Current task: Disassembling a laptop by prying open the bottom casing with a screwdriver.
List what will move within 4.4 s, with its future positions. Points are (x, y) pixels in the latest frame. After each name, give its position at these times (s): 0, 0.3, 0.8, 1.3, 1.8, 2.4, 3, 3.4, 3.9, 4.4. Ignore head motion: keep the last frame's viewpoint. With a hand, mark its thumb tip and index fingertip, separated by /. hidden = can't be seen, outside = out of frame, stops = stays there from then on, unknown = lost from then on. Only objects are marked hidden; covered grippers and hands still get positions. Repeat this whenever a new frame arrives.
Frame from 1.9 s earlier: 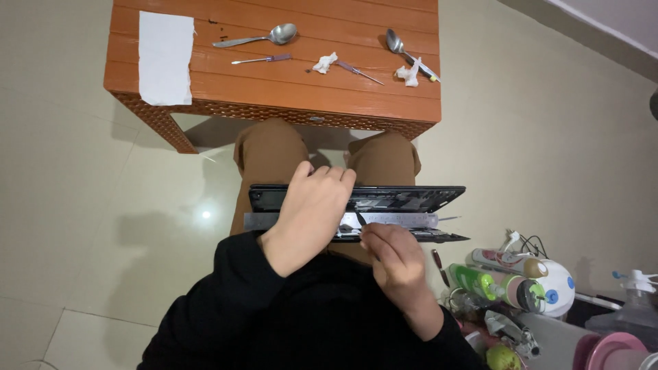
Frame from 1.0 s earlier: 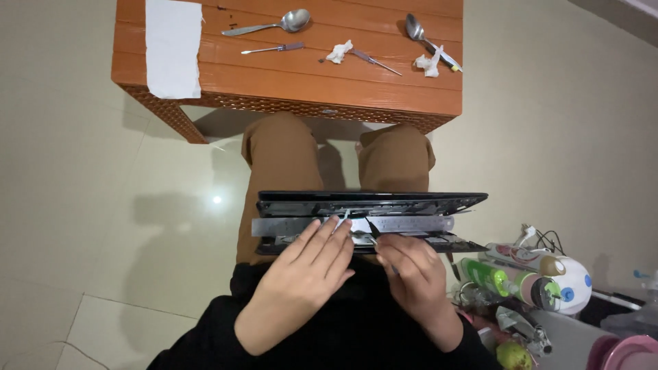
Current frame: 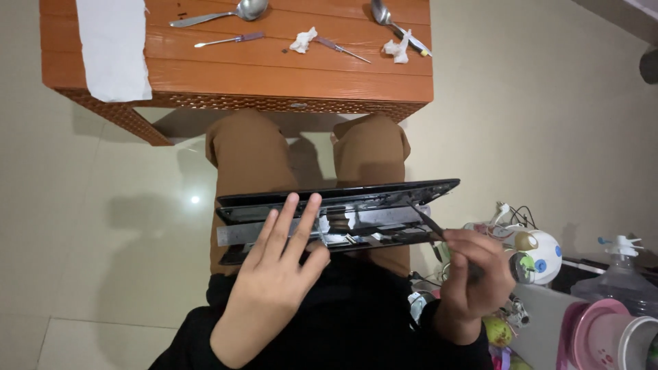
dark pointed prying tool: (437, 230) (425, 229) (409, 232) (400, 228) (399, 226) (388, 230) (394, 232) (390, 230) (388, 228) (412, 227)
left hand: (314, 254)/(309, 255) (326, 248)/(315, 246) (331, 246)/(317, 246) (331, 246)/(317, 246) (331, 247)/(316, 247) (323, 247)/(315, 252) (322, 250)/(316, 256) (323, 250)/(317, 256) (324, 251)/(314, 259) (329, 242)/(315, 251)
right hand: (454, 249)/(455, 245) (439, 246)/(442, 246) (415, 251)/(419, 249) (402, 248)/(407, 244) (403, 247)/(408, 242) (381, 255)/(386, 253) (402, 253)/(436, 273) (390, 255)/(404, 273) (390, 270)/(394, 272) (420, 254)/(439, 258)

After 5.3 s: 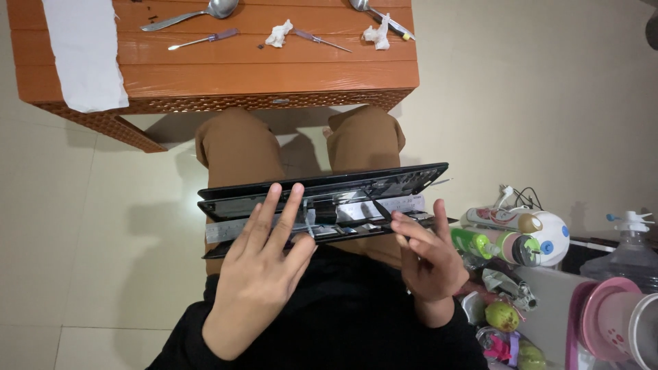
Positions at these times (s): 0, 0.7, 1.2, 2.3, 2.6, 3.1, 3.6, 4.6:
black laptop: (325, 208) (324, 207) (320, 205) (345, 205) (376, 203) (406, 206) (375, 178) (320, 176)
left hand: (309, 238)/(296, 248) (312, 241)/(299, 240) (310, 248)/(293, 236) (271, 175)/(256, 150) (334, 147)/(327, 116) (313, 131)/(316, 97) (310, 294)/(290, 208) (259, 245)/(276, 229)
right hand: (401, 234)/(413, 243) (515, 171)/(515, 166) (400, 194)/(403, 163) (413, 226)/(400, 200) (424, 230)/(418, 212) (450, 252)/(449, 221) (385, 235)/(381, 230) (319, 247)/(312, 236)

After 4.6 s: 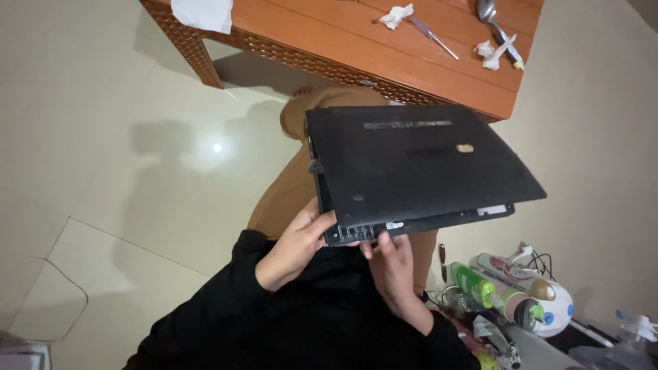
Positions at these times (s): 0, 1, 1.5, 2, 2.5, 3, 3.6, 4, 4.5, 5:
black laptop: (416, 168) (407, 159) (407, 158) (406, 155) stops
dark pointed prying tool: hidden (439, 254) (417, 243) (415, 238) (414, 233) (418, 263) (394, 258) (377, 254) (391, 252) (401, 252)
left hand: (339, 212)/(354, 202) (336, 208)/(348, 193) (337, 208)/(347, 190) (334, 206)/(341, 190) (335, 206)/(342, 190) (337, 208)/(346, 190) (338, 210)/(346, 190) (338, 210)/(347, 190) (342, 212)/(351, 187) (344, 213)/(351, 187)
right hand: (383, 234)/(376, 220) (465, 255)/(447, 255) (441, 245)/(428, 247) (434, 235)/(422, 242) (441, 228)/(427, 236) (430, 271)/(421, 270) (399, 276)/(403, 272) (366, 281)/(371, 272) (390, 263)/(390, 239) (408, 266)/(403, 240)

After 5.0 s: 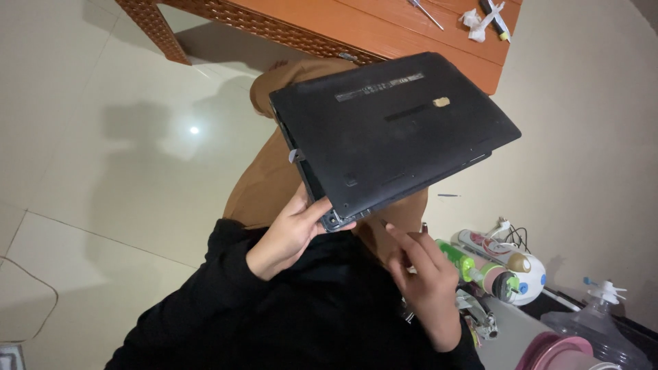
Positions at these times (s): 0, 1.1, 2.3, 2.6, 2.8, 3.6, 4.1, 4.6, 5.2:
dark pointed prying tool: (391, 236) (392, 236) (391, 227) (386, 225) (384, 224) (409, 239) (385, 242) (365, 238) (364, 238)
right hand: (398, 250)/(393, 224) (396, 250)/(396, 231) (406, 253)/(398, 226) (402, 252)/(394, 225) (399, 254)/(392, 226) (418, 256)/(416, 237) (394, 263)/(391, 244) (381, 262)/(373, 238) (379, 257)/(371, 239)

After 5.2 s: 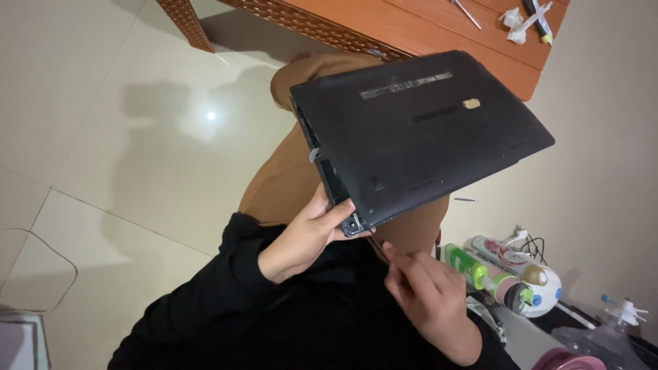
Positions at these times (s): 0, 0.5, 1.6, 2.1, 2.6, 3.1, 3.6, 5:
dark pointed prying tool: (382, 245) (382, 239) (393, 228) (393, 247) (368, 247) (397, 254) (413, 248) (416, 237)
left hand: (350, 206)/(352, 169) (350, 205)/(355, 173) (352, 202)/(349, 170) (351, 201)/(350, 169) (340, 189)/(354, 170) stops
right hand: (398, 264)/(391, 246) (394, 260)/(391, 241) (409, 247)/(398, 227) (401, 264)/(395, 245) (382, 266)/(374, 248) (401, 259)/(401, 248) (413, 254)/(415, 242) (413, 242)/(418, 234)

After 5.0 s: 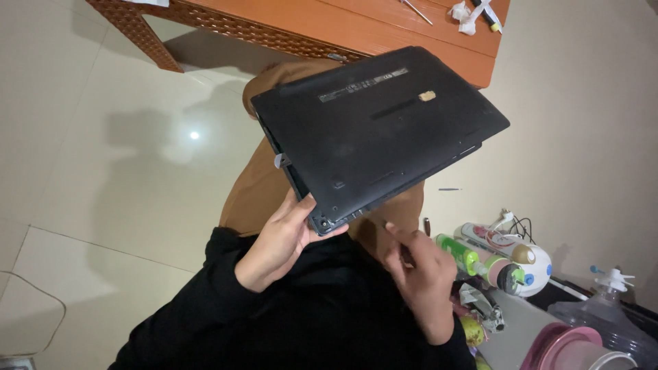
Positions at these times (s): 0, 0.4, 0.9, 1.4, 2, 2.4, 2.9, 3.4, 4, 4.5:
dark pointed prying tool: (394, 235) (403, 213) (402, 209) (415, 205) (408, 213) (456, 217) (433, 195) (427, 193) (427, 196) (430, 201)
right hand: (391, 240)/(395, 232) (415, 230)/(411, 213) (415, 231)/(408, 211) (413, 207)/(410, 202) (418, 215)/(409, 209) (463, 226)/(471, 221) (444, 192)/(428, 192) (435, 189)/(419, 190) (438, 191)/(421, 193) (439, 196)/(422, 196)

